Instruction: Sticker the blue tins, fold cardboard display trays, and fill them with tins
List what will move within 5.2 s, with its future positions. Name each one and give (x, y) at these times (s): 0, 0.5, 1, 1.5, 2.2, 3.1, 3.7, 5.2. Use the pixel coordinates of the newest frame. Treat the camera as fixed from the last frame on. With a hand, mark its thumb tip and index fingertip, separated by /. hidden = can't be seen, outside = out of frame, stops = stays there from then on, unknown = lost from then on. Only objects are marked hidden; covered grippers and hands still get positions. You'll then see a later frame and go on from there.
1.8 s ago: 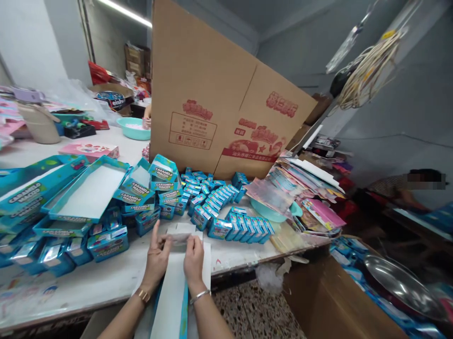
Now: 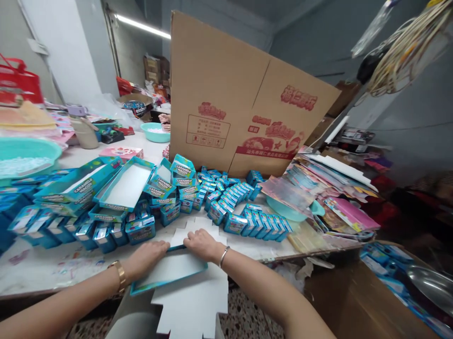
teal cardboard display tray: (170, 268) (181, 259) (191, 251) (197, 221) (132, 175) stops
teal cardboard display tray: hidden hidden hidden hidden hidden (199, 269) (192, 264) (174, 274)
left hand: (161, 253)/(168, 255) (162, 247)/(164, 232) (180, 234)/(181, 231) (161, 224)/(164, 209) (146, 262)/(149, 256) (179, 258)/(167, 240) (174, 228)/(182, 230) (185, 258)/(191, 245)
right hand: (192, 245)/(190, 246) (202, 247)/(196, 245) (211, 266)/(204, 241) (218, 222)/(207, 203) (148, 194)/(146, 183) (221, 234)/(226, 224) (215, 237)/(208, 231) (192, 248)/(191, 239)

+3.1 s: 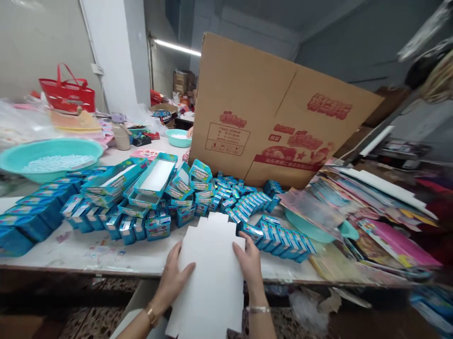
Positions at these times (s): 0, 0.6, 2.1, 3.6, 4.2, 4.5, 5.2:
teal cardboard display tray: (209, 275) (201, 269) (184, 275) (199, 289) (195, 285) (184, 276) (183, 272)
left hand: (190, 259)/(181, 239) (188, 229)/(196, 232) (196, 261)/(202, 249) (200, 235)/(200, 231) (203, 229)/(207, 228) (188, 253)/(196, 239) (184, 260)/(189, 251)
right hand: (234, 242)/(239, 232) (227, 244)/(221, 237) (203, 252)/(202, 242) (215, 238)/(213, 243) (207, 245)/(205, 241) (207, 246)/(205, 242) (205, 254)/(205, 245)

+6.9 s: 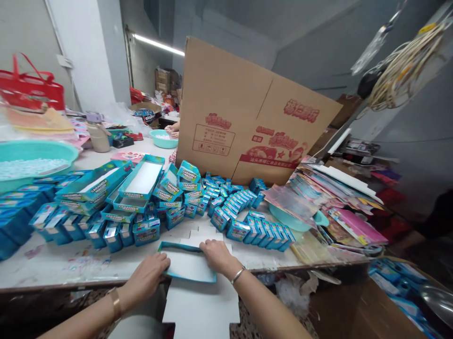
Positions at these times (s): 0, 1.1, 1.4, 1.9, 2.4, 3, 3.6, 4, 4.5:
teal cardboard display tray: (187, 264) (172, 168) (160, 167) stops
teal cardboard display tray: hidden hidden hidden (200, 277) (204, 273) (198, 272) (192, 284) (178, 272) (179, 267)
left hand: (159, 275)/(167, 272) (122, 226)/(116, 206) (154, 259)/(156, 249) (185, 261)/(179, 246) (182, 248)/(183, 235) (191, 229)/(193, 226) (196, 224)/(198, 224) unknown
right hand: (206, 252)/(204, 250) (186, 182)/(186, 163) (177, 165)/(183, 162) (217, 259)/(226, 250) (228, 252)/(224, 238) (216, 229)/(207, 234) (196, 238)/(195, 237) (208, 248)/(207, 242) (199, 248)/(200, 241)

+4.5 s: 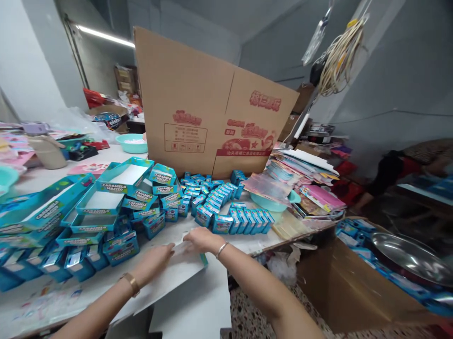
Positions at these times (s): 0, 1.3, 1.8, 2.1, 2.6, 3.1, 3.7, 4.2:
teal cardboard display tray: (164, 278) (191, 277) (190, 282) (190, 285) (174, 290) (171, 276) (167, 285) (179, 281)
left hand: (171, 253)/(175, 250) (172, 240)/(165, 225) (174, 243)/(176, 243) (172, 239)/(169, 232) (178, 240)/(180, 234) (176, 267)/(179, 247) (154, 274)/(159, 275) (161, 256)/(159, 240)
right hand: (183, 253)/(185, 246) (191, 250)/(182, 232) (190, 233)/(188, 241) (192, 232)/(186, 234) unknown

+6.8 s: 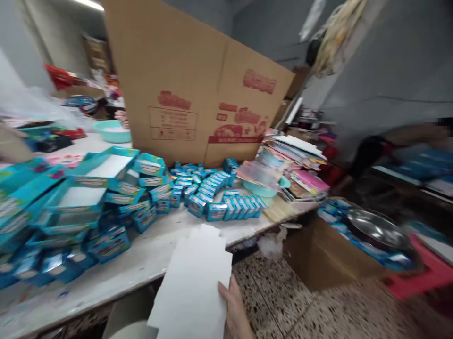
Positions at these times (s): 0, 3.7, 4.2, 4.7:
stack of flat white tray blanks: (193, 285) (277, 208) stops
teal cardboard display tray: (149, 165) (153, 164) (174, 245) (175, 245)
right hand: (222, 285)/(221, 271) (151, 177)/(151, 173) (175, 281)/(171, 274) (192, 210)/(206, 191)

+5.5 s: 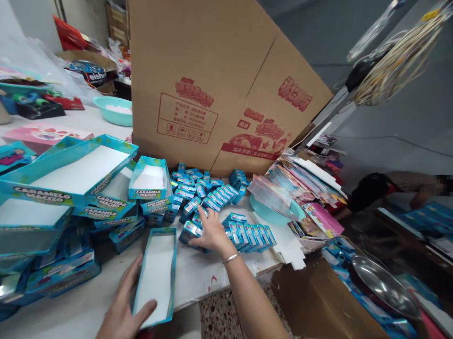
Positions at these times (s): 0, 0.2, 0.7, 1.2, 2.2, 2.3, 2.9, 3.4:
teal cardboard display tray: (157, 275) (159, 278) (157, 268) (163, 266) (165, 266) (169, 258) stops
bunch of three blue tins: (193, 231) (194, 230) (152, 291) (163, 288) (166, 276) stops
blue tin: (127, 234) (127, 234) (127, 234) (127, 234) (127, 234) (127, 234) (140, 234) (153, 230)
blue tin: hidden hidden (187, 211) (187, 211) (187, 211) (187, 211) (194, 220) (199, 228)
left hand: (152, 293)/(141, 259) (153, 325)/(146, 279) (151, 314)/(127, 278) (157, 319)/(147, 275) (148, 307)/(123, 262) (148, 300)/(121, 257) (143, 242)/(130, 229) (149, 243)/(146, 227)
right hand: (190, 246)/(198, 209) (193, 242)/(197, 209) (168, 317)/(167, 248) (155, 331)/(165, 255) (188, 253)/(191, 228) (189, 233)/(190, 213) (192, 221)/(193, 203) (210, 244)/(204, 213)

